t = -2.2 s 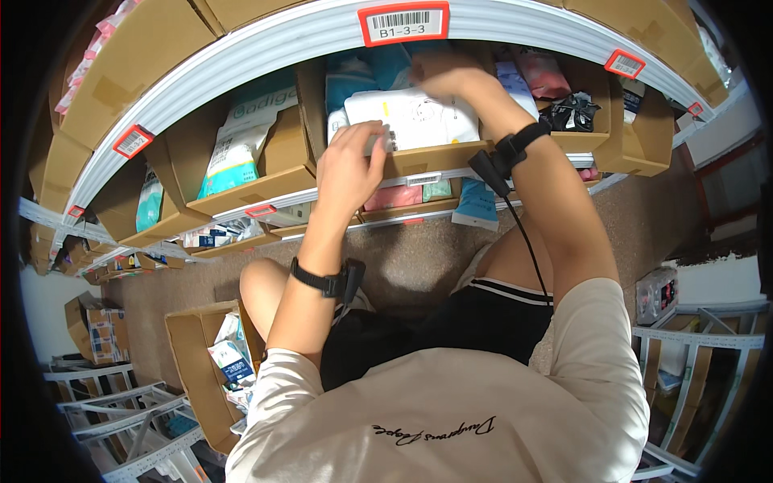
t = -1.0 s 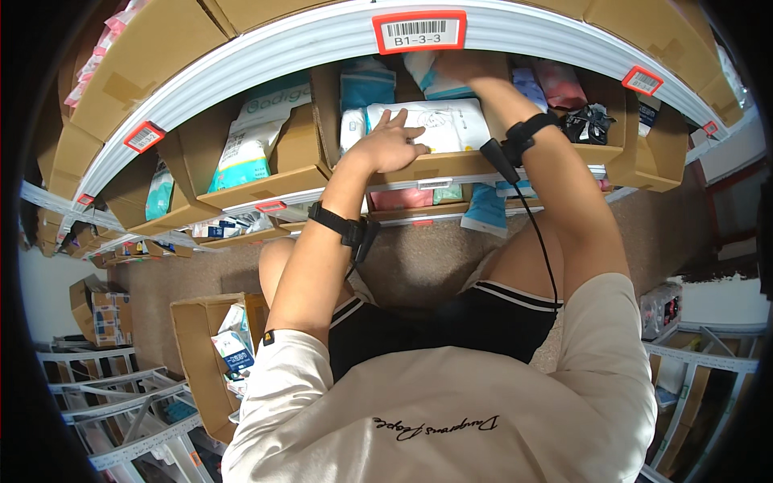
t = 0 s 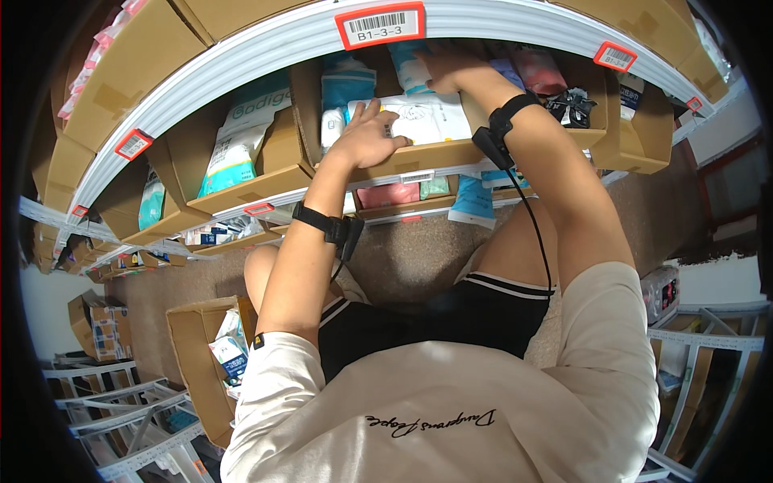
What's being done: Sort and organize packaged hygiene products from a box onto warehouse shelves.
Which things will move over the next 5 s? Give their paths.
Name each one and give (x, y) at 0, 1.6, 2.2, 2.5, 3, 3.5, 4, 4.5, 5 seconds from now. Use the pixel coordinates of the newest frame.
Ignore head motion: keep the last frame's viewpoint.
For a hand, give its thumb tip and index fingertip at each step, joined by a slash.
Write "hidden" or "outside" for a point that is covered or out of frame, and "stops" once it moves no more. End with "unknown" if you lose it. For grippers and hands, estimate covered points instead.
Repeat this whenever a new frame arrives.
lavender underwear pack: hidden (245, 368) (245, 368) (244, 361) (187, 367) (134, 380) (144, 385) (149, 386) (154, 378)
left hand: (406, 142)/(394, 115) (253, 378)/(243, 370) (279, 379)/(267, 372) (295, 349)/(268, 342) (232, 351)/(220, 349) (180, 387)/(177, 359) (219, 361)/(200, 346) (225, 360)/(214, 342) (230, 355)/(216, 336)
right hand: (431, 84)/(416, 53) (247, 363)/(243, 350) (274, 367)/(267, 360) (277, 367)/(268, 360) (243, 364)/(246, 348) (176, 344)/(164, 309) (160, 313)/(156, 294) (161, 278)/(167, 281) (171, 260)/(179, 265)

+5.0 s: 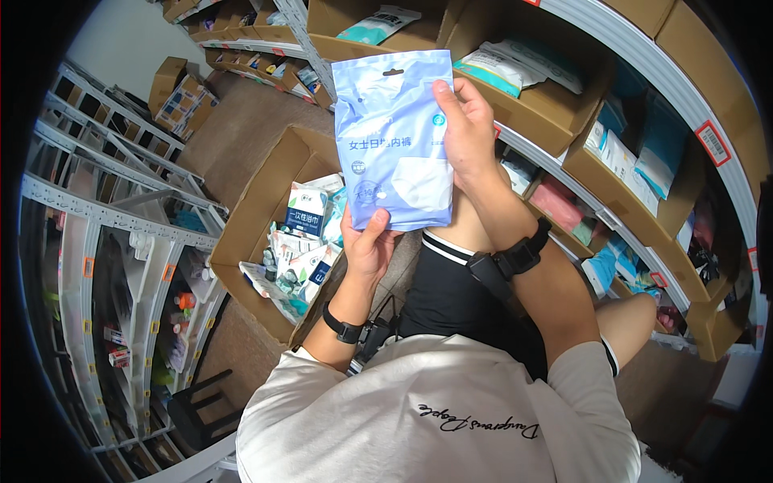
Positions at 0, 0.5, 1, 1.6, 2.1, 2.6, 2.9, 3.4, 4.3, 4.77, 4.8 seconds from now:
lavender underwear pack: (394, 141) (441, 123) (502, 131) (555, 151) (636, 195) (677, 246) (663, 233) (679, 259) (711, 282) (687, 205) (685, 203)
cardboard bin of lavender, pink and black packs: (700, 248) (700, 248) (700, 248) (700, 248) (700, 248) (700, 248) (701, 252) (696, 276) (698, 270) (693, 261) (692, 259)
left hand: (381, 209)/(373, 181) (405, 198)/(396, 173) (410, 142)/(425, 128) (480, 94)/(497, 102) (573, 152)/(574, 149) (638, 237)/(636, 211) (633, 221)/(629, 202) (651, 247)/(648, 226) (661, 289)/(669, 283) (652, 308)/(665, 289) (649, 307)/(662, 288)
right hand: (437, 82)/(432, 93) (474, 114)/(465, 107) (499, 172)/(506, 136) (541, 194)/(546, 166) (611, 227)/(614, 203) (652, 267)/(654, 250) (681, 262)/(689, 254) (666, 311)/(670, 307) (704, 309)/(712, 303) (698, 202)/(703, 199) (696, 195)/(700, 193)

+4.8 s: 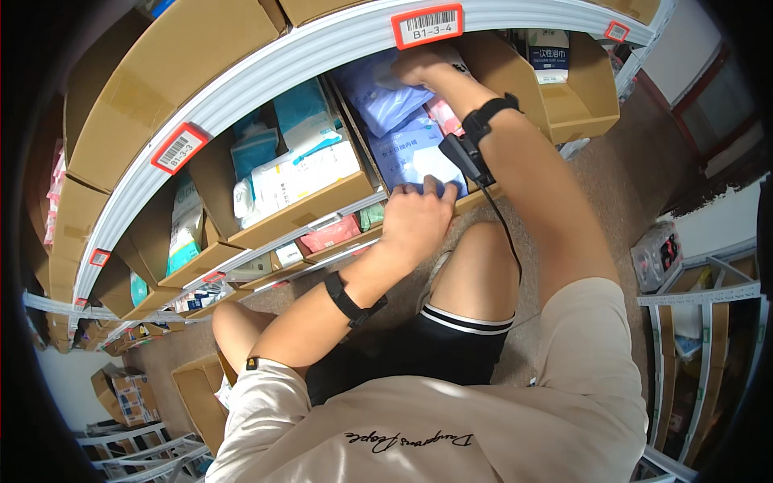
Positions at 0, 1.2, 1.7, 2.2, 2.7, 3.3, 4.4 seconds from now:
white and navy bath towel pack: hidden hidden hidden hidden hidden (254, 456) (153, 426)
cardboard bin of lavender, pink and black packs: (435, 127) (445, 122) (430, 102) (422, 106) stops
left hand: (450, 220)/(441, 189) (454, 201)/(450, 179) (425, 152)/(425, 139) (251, 273)/(248, 266) (208, 420)/(202, 418) (278, 445)/(266, 449) (176, 409)/(188, 384)
right hand: (384, 72)/(397, 58) (493, 184)/(491, 170) (454, 135)/(455, 129) (307, 277)/(300, 253) (184, 432)/(185, 423) (259, 411)/(258, 404) (173, 389)/(164, 364)

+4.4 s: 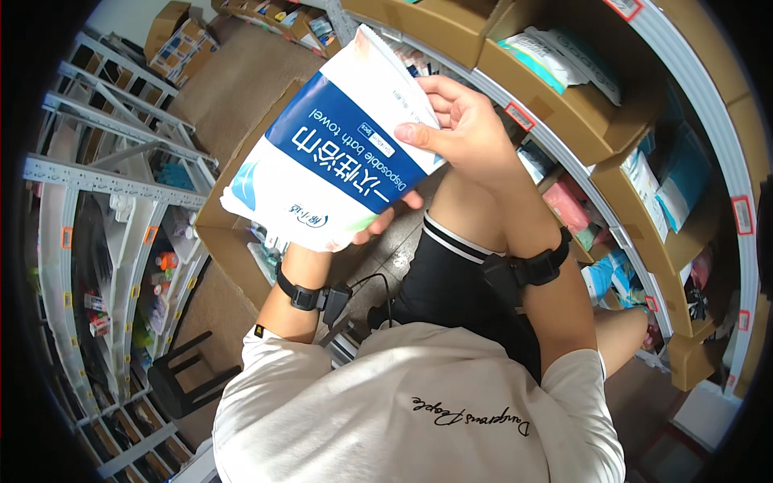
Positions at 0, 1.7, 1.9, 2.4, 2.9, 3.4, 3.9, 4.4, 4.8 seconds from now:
white and navy bath towel pack: (336, 145) (453, 105) (495, 116) (573, 151) (610, 187) (643, 229) (662, 265) (673, 314) (674, 324)
left hand: (312, 136)/(401, 148) (417, 165)/(411, 139) (435, 178)/(441, 146) (515, 206)/(520, 175) (560, 231)/(564, 205) (602, 256)/(608, 226) (629, 289)/(641, 254) (647, 329)/(659, 302) (677, 335)/(685, 314)
right hand: (397, 132)/(401, 87) (507, 73)/(520, 45) (551, 89)/(568, 58) (638, 153)/(656, 114) (669, 204)/(682, 175) (689, 251)/(702, 227) (700, 291)/(712, 274) (700, 346)/(711, 335) (695, 361)/(694, 359)

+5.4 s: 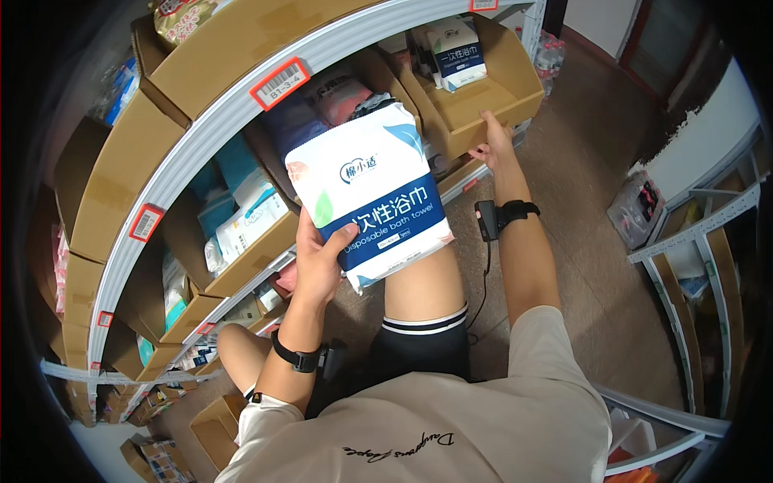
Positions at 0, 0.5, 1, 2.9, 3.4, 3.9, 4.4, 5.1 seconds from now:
white and navy bath towel pack: (368, 196) (430, 114) (492, 58) (446, 51) stops
teal disposable underwear pack: hidden hidden hidden hidden hidden (198, 474) (248, 432) (209, 442)
cardboard bin of bath towel packs: (473, 85) (524, 81) (524, 81) (464, 71) (443, 76) stops
left hand: (356, 226)/(334, 188) (435, 149)/(408, 112) (488, 87)/(475, 64) (384, 169)/(379, 141) (145, 333)/(139, 319) (228, 451)/(227, 453) (288, 418)/(277, 402) (249, 422)/(250, 420)
right hand: (482, 108)/(495, 121) (481, 150)/(519, 113) (467, 109)/(517, 64) (447, 106)/(488, 96) (277, 173)/(277, 144) (151, 465)/(143, 448) (244, 414)/(245, 407) (237, 412)/(238, 407)

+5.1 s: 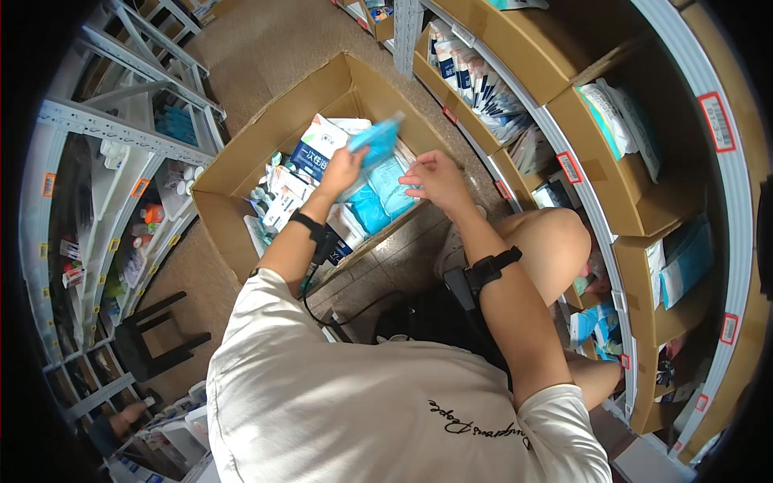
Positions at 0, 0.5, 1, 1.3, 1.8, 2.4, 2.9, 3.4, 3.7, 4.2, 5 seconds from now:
teal disposable underwear pack: (373, 145) (449, 292) (606, 289) (609, 276) (604, 267) (642, 306) (668, 359) (658, 359) (673, 334) (682, 307) (658, 249)
cardboard bin of teal and white packs: (664, 272) (664, 272) (664, 272) (664, 272) (664, 272) (664, 272) (664, 272) (666, 274) (657, 278) (650, 304) (642, 297)
left hand: (368, 154)/(365, 148) (305, 112)/(336, 110) (511, 253)/(512, 186) (541, 307)/(556, 227) (516, 343)/(552, 252) (502, 313)/(527, 250) (505, 261)/(565, 252) (604, 317)/(614, 278) (647, 298)/(652, 272) (620, 242)/(630, 230) (615, 242)/(625, 231)
right hand: (412, 165)/(415, 162) (382, 206)/(385, 174) (546, 212)/(548, 180) (628, 208)/(614, 179) (643, 211)/(635, 186) (632, 192)/(632, 172) (652, 252)/(654, 226) (644, 281)/(656, 273) (626, 309)/(627, 307) (614, 333)/(619, 329) (622, 330)/(632, 310)

